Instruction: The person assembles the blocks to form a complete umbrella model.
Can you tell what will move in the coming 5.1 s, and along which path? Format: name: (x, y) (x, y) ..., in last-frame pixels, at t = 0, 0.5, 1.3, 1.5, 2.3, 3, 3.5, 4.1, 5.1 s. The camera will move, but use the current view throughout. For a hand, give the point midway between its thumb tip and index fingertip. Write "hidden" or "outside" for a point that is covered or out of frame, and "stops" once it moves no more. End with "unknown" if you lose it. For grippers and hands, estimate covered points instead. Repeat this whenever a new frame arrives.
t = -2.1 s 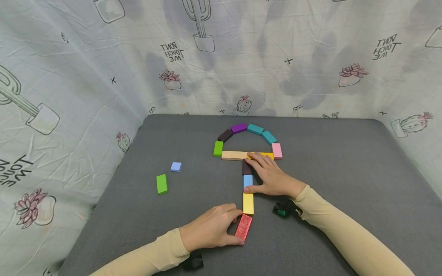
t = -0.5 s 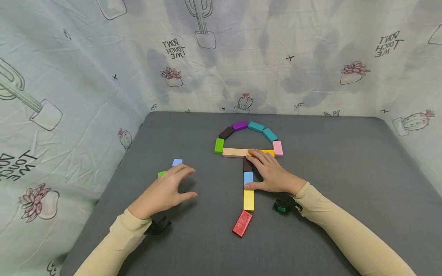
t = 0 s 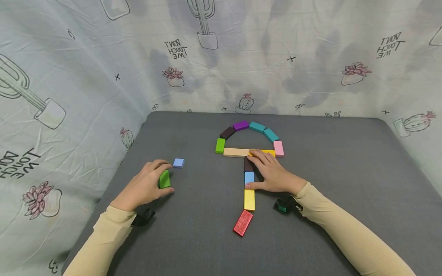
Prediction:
green rectangular block: (164, 179) (165, 179) (209, 203) (216, 211) (227, 220) stops
left hand: (169, 180) (165, 180) (211, 205) (218, 212) (230, 223) (232, 224) (230, 211) (189, 163) (178, 164)

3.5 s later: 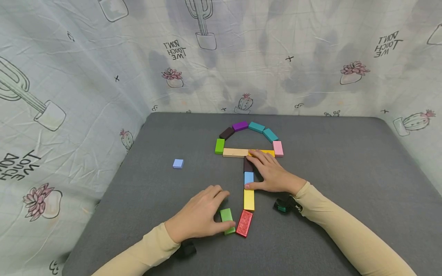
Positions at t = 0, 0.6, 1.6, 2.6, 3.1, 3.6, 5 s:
small light blue square block: (178, 163) (178, 163) (179, 164) (211, 186) (219, 196) (222, 200) (224, 202)
left hand: (230, 211) (189, 164) (178, 165) (209, 188) (218, 200) (222, 204) (225, 206)

